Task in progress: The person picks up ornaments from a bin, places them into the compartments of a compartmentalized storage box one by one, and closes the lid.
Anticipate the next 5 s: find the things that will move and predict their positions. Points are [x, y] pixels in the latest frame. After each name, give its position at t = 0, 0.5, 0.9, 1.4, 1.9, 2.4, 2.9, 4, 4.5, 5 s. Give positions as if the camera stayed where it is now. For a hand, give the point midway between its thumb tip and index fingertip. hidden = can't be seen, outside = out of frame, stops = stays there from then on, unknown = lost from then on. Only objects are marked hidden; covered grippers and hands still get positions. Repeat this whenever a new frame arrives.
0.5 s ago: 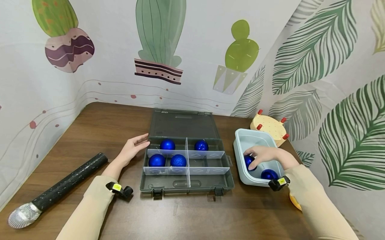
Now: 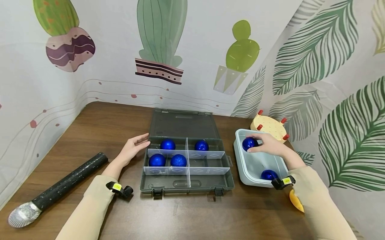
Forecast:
shiny blue ball ornament: [250, 145] [242, 129] [225, 130] [209, 142] [202, 151] [199, 156] [198, 158] [196, 161] stops
right hand: [248, 143] [240, 127] [224, 129] [206, 142] [199, 152] [196, 157] [194, 158] [196, 153] [213, 143] [241, 140]

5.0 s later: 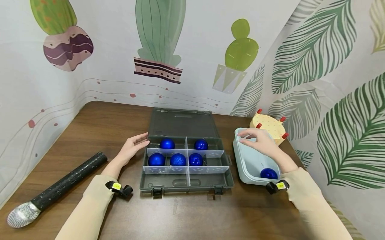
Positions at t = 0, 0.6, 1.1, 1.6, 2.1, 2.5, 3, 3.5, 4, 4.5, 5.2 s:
shiny blue ball ornament: [269, 175] [269, 175] [269, 175] [269, 175] [269, 174] [268, 174] [264, 167] [259, 155] [250, 138] [230, 142] [218, 157]
right hand: [240, 139] [254, 154] [257, 164] [262, 174] [264, 176] [265, 176] [260, 167] [255, 155] [247, 138] [228, 142] [215, 159]

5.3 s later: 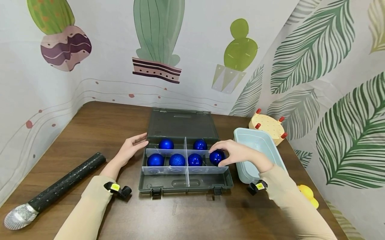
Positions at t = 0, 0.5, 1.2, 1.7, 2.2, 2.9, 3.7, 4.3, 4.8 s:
right hand: [214, 159] [214, 160] [215, 162] [215, 162] [215, 160] [219, 137] [217, 119] [214, 122] [213, 125]

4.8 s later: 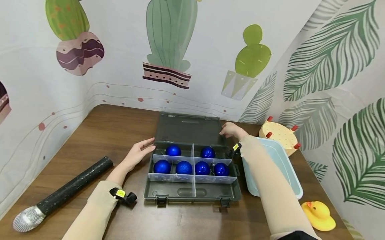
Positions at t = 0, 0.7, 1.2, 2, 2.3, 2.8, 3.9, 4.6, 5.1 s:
translucent gray storage box lid: [190, 129] [190, 127] [192, 121] [196, 118] [197, 123] [198, 130] [195, 159] [195, 165] [194, 167]
left hand: [155, 143] [155, 143] [155, 143] [154, 142] [152, 140] [152, 137] [153, 146] [153, 150] [153, 151]
right hand: [221, 130] [223, 127] [228, 120] [237, 123] [242, 124] [245, 131] [242, 160] [237, 167] [234, 170]

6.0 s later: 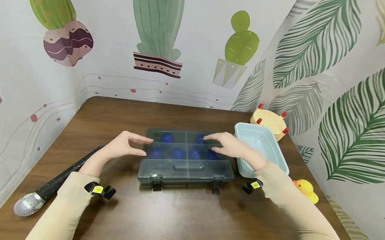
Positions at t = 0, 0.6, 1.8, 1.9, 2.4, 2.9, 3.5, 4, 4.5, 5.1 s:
left hand: [150, 149] [150, 176] stops
right hand: [208, 144] [166, 170] [159, 178] [159, 178] [158, 179] [158, 176] [158, 175] [174, 167] [209, 167] [213, 179]

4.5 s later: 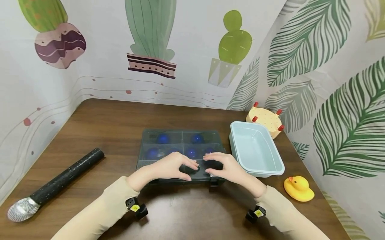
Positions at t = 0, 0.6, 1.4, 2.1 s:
right hand: [205, 166] [210, 178] stops

